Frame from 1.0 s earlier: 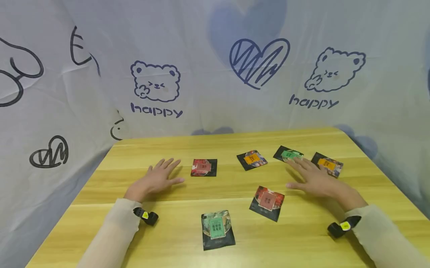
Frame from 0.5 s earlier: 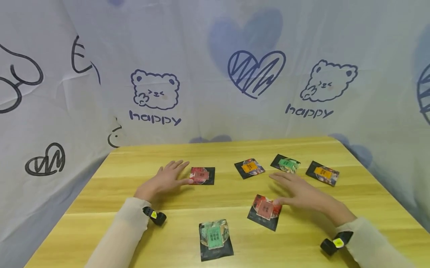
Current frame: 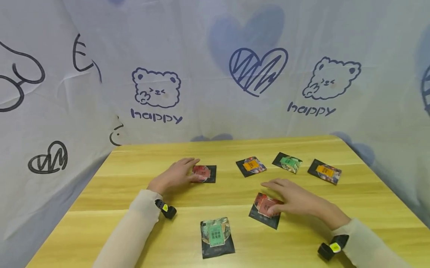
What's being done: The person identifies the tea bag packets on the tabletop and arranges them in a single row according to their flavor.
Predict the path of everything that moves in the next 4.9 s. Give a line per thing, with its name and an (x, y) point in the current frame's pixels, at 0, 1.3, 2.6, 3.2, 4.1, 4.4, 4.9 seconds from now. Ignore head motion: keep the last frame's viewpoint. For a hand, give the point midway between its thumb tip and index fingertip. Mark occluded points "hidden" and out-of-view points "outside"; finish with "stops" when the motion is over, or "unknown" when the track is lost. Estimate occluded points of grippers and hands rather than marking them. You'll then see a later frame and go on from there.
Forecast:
red tea bag packet: (204, 174) (206, 172) (203, 175) (196, 181) (190, 187) (187, 188) (183, 190)
left hand: (200, 166) (209, 172) (202, 173) (195, 179) (189, 184) (188, 185) (182, 187)
right hand: (260, 194) (257, 203) stops

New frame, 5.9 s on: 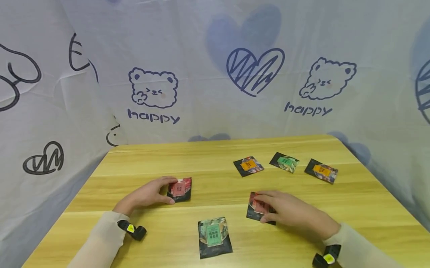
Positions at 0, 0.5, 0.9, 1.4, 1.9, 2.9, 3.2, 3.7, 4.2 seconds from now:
red tea bag packet: (262, 208) (260, 207) (257, 205) (252, 203) (245, 200) (230, 194) (225, 192) (219, 190) (213, 189)
right hand: (253, 204) (251, 204) (248, 202) (243, 200) (238, 198) (223, 192) (218, 189) (213, 187) (207, 187)

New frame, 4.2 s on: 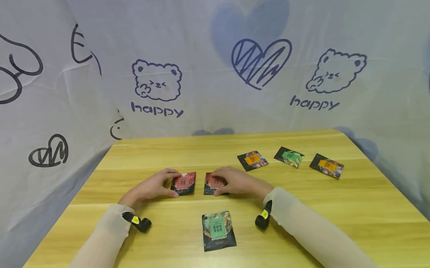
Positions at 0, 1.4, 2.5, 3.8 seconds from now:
red tea bag packet: (216, 184) (208, 185) stops
right hand: (211, 182) (203, 182) (216, 168) (242, 158)

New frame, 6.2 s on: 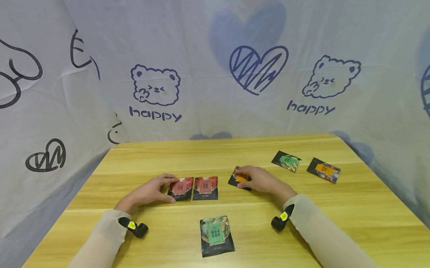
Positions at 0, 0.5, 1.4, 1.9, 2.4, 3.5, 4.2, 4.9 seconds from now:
orange tea bag packet: (241, 178) (238, 182) (235, 186) stops
right hand: (233, 176) (230, 179) (224, 185) (222, 186) (221, 186) (238, 176) (269, 169) (292, 161)

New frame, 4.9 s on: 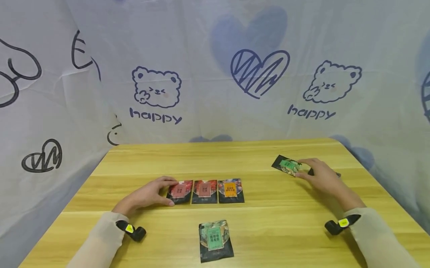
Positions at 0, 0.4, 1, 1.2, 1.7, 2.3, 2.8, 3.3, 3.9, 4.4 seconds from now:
orange tea bag packet: (324, 173) (323, 174) (323, 174) (322, 174) (326, 176) (326, 177) (321, 178) (317, 180) (311, 184) (307, 185)
right hand: (291, 165) (301, 165) (306, 169) (306, 168) (310, 171) (311, 173) (307, 173) (304, 175) (297, 178) (294, 179)

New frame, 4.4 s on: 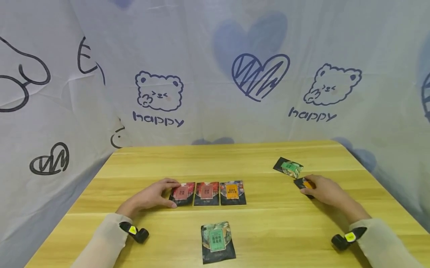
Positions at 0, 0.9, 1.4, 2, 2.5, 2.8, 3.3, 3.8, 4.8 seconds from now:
orange tea bag packet: (308, 187) (295, 189) (290, 191) (278, 191) (271, 190) (267, 190) (263, 191) (260, 191) (257, 191)
right hand: (295, 181) (281, 184) (275, 185) (263, 187) (256, 188) (253, 188) (248, 191) (245, 190) (243, 188)

